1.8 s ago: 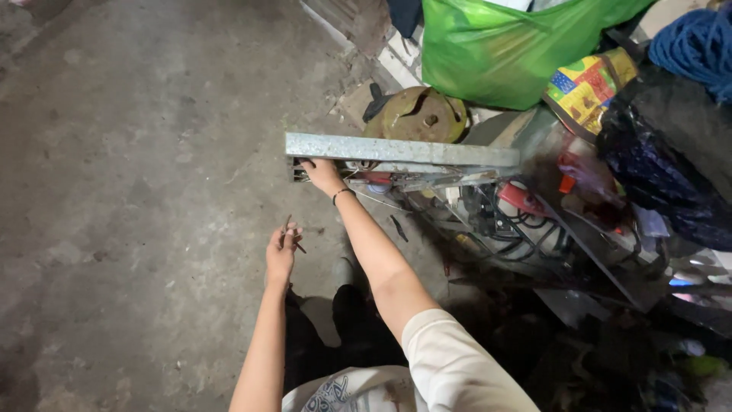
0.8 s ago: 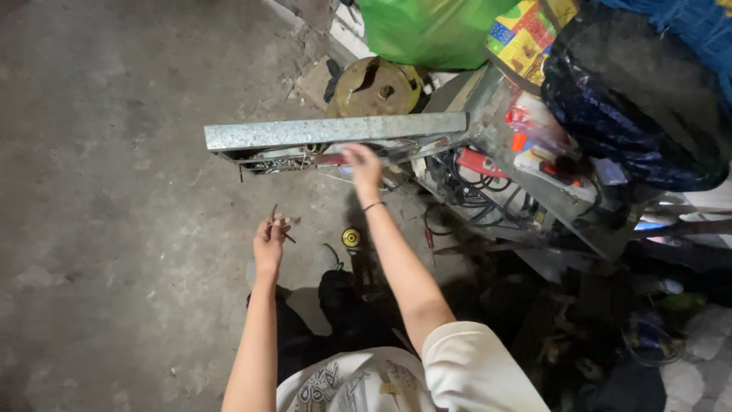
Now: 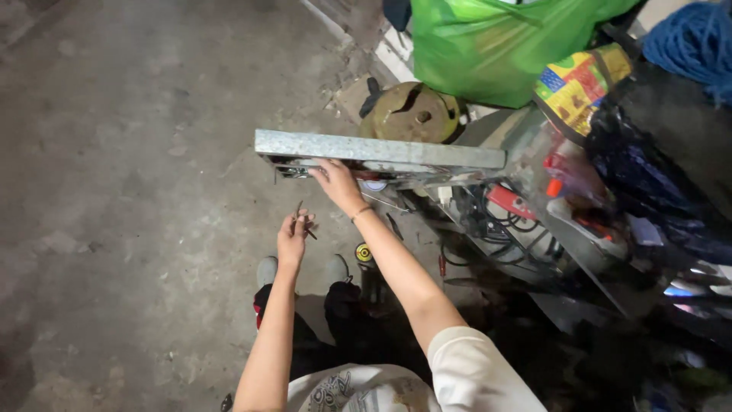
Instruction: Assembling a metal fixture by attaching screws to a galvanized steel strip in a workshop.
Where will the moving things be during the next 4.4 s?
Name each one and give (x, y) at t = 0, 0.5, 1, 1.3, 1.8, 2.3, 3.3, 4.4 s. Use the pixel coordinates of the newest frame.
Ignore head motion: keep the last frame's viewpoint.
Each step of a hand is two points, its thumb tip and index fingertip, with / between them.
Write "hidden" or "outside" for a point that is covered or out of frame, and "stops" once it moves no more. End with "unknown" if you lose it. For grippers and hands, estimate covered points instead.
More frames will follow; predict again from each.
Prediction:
thin dark metal rods: (302, 221) (291, 226) (292, 225) (292, 224) (293, 228) (294, 227) (290, 220) (247, 254)
left hand: (302, 217)/(306, 210) (291, 220)/(295, 213) (291, 220)/(295, 213) (291, 218)/(296, 211) (293, 223)/(297, 216) (293, 222)/(297, 216) (290, 215)/(294, 209) (245, 257)/(247, 250)
right hand: (311, 170)/(314, 158) (290, 174)/(297, 156) (286, 169)/(297, 154) (285, 166)/(292, 155) (289, 167)/(295, 155) (306, 156)/(312, 148) (422, 166)/(421, 164) (321, 240)/(322, 233)

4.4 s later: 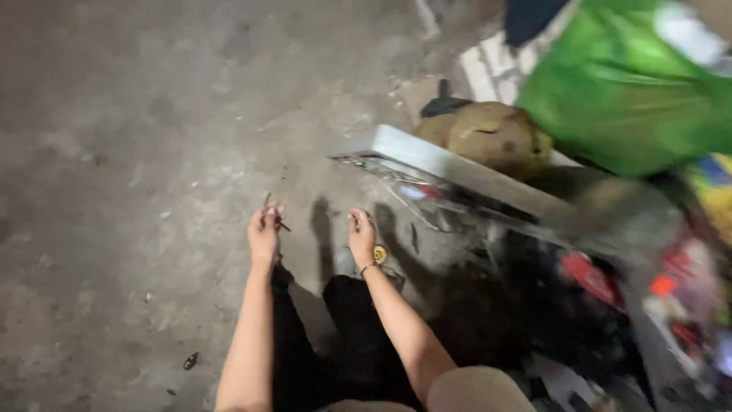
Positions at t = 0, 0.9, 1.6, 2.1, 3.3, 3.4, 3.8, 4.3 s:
thin dark metal rods: (272, 214) (266, 193) (324, 217) (368, 216) (336, 211) (335, 210) (341, 204) (361, 204)
left hand: (270, 217)/(273, 209) (266, 190)/(266, 185) (324, 210)/(328, 202) (371, 209)/(377, 205) (336, 205)/(341, 196) (335, 204)/(339, 197) (344, 199)/(348, 193) (365, 195)/(370, 191)
right hand: (350, 220)/(351, 214) (272, 164)/(273, 162) (392, 220)/(390, 215) (488, 210)/(492, 202) (349, 163)/(354, 155) (343, 157)/(349, 158) (350, 162)/(353, 157) (424, 181)/(434, 182)

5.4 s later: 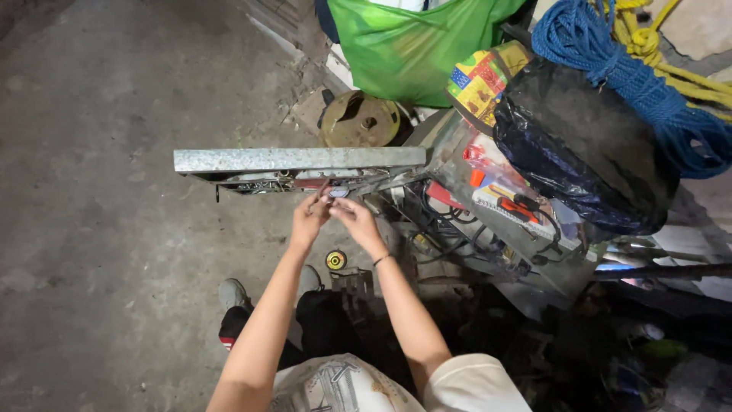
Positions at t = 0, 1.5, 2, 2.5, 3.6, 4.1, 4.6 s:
galvanized steel frame with tool rack: (301, 159) (314, 165) (332, 179) (330, 183) (319, 176) (321, 169) (326, 167)
left hand: (325, 198)/(329, 191) (276, 186)/(260, 173) (293, 207)/(296, 186) (284, 213)/(290, 191) (284, 203)/(284, 193) (286, 201)/(289, 186) (293, 200)/(292, 184)
right hand: (333, 211)/(334, 199) (314, 185)/(312, 177) (330, 190)/(326, 183) (323, 184)/(326, 177) (382, 185)/(384, 184) (330, 189)/(328, 184) (330, 185)/(333, 184)

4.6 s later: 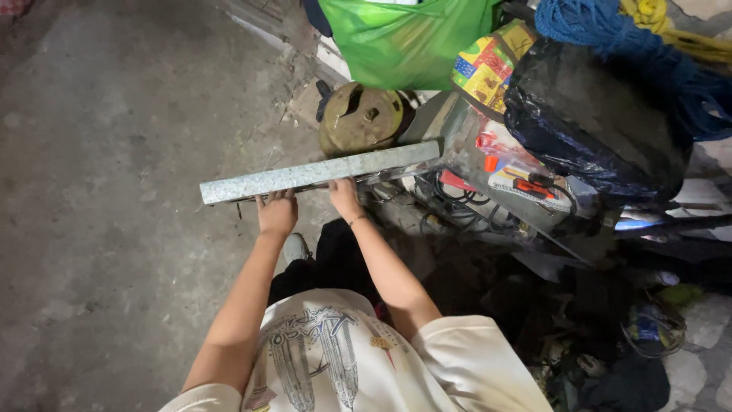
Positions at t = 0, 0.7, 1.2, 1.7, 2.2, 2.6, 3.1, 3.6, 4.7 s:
galvanized steel frame with tool rack: (320, 173) (300, 189) (290, 175) (299, 160) (313, 164) (319, 162) (301, 179) (296, 181) (305, 195)
left hand: (294, 202)/(291, 185) (369, 180)/(363, 167) (356, 180)/(353, 180) (261, 205)/(259, 205) (204, 242)/(181, 232) (264, 215)/(262, 203) (278, 217)/(272, 203) (286, 221)/(282, 206) (271, 226)/(259, 212)
right hand: (330, 180)/(332, 179) (386, 183)/(386, 181) (373, 171)/(374, 171) (362, 169)/(361, 156) (300, 180)/(300, 177) (298, 174)/(302, 169) (355, 182)/(357, 181) (355, 190)/(359, 178) (285, 204)/(287, 200)

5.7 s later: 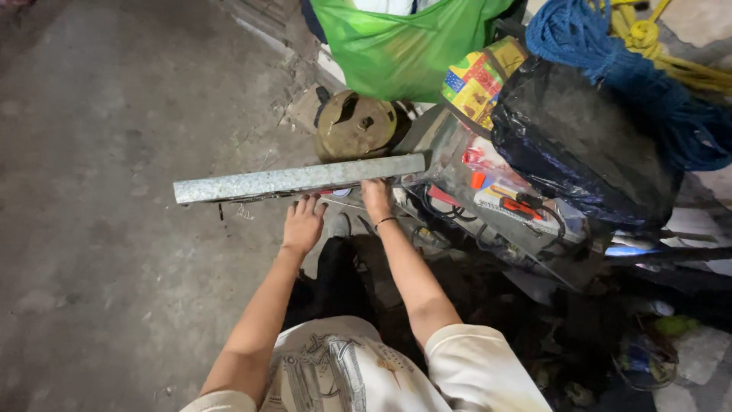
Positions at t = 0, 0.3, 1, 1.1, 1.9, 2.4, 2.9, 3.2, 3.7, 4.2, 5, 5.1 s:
galvanized steel frame with tool rack: (301, 179) (313, 180) (314, 186) (314, 186) (307, 191) (313, 199) (316, 202) (314, 199) (312, 199) (314, 197) (319, 190) (320, 191)
left hand: (318, 218)/(321, 204) (282, 198)/(272, 186) (325, 215)/(319, 206) (342, 214)/(336, 203) (311, 217)/(300, 202) (264, 215)/(254, 204) (262, 220)/(260, 203) (260, 220)/(255, 204) (268, 217)/(264, 201) (267, 216)/(261, 208) (258, 217)/(262, 205) (261, 213)/(261, 209)
right hand: (363, 184)/(364, 188) (361, 188)/(363, 184) (327, 201)/(328, 193) (338, 203)/(336, 196) (352, 194)/(354, 192) (318, 205)/(322, 192) (281, 216)/(286, 205) (280, 217)/(285, 202) (278, 215)/(282, 203) (283, 213)/(289, 206) (283, 199)/(287, 190) (278, 202)/(284, 192)

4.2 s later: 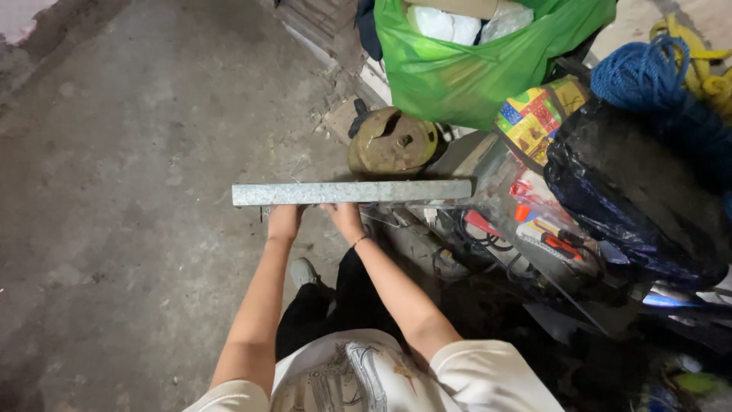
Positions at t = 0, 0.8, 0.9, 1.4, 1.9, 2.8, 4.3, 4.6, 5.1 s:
galvanized steel frame with tool rack: (352, 192) (353, 187) (354, 187) (348, 186) (354, 185) (376, 158) (382, 160) (373, 184) (373, 184)
left hand: (304, 206)/(299, 198) (295, 206)/(300, 195) (298, 203)/(298, 200) (292, 205)/(297, 196) (306, 201)/(295, 192) (305, 184)/(295, 172) (314, 195)/(302, 175) (346, 196)/(345, 187) (375, 182)/(372, 173)
right hand: (321, 205)/(326, 199) (318, 192)/(323, 184) (315, 194)/(321, 185) (314, 197)/(322, 187) (357, 196)/(361, 196) (332, 188)/(328, 182) (334, 178)/(329, 174) (390, 182)/(391, 176) (401, 180)/(403, 177)

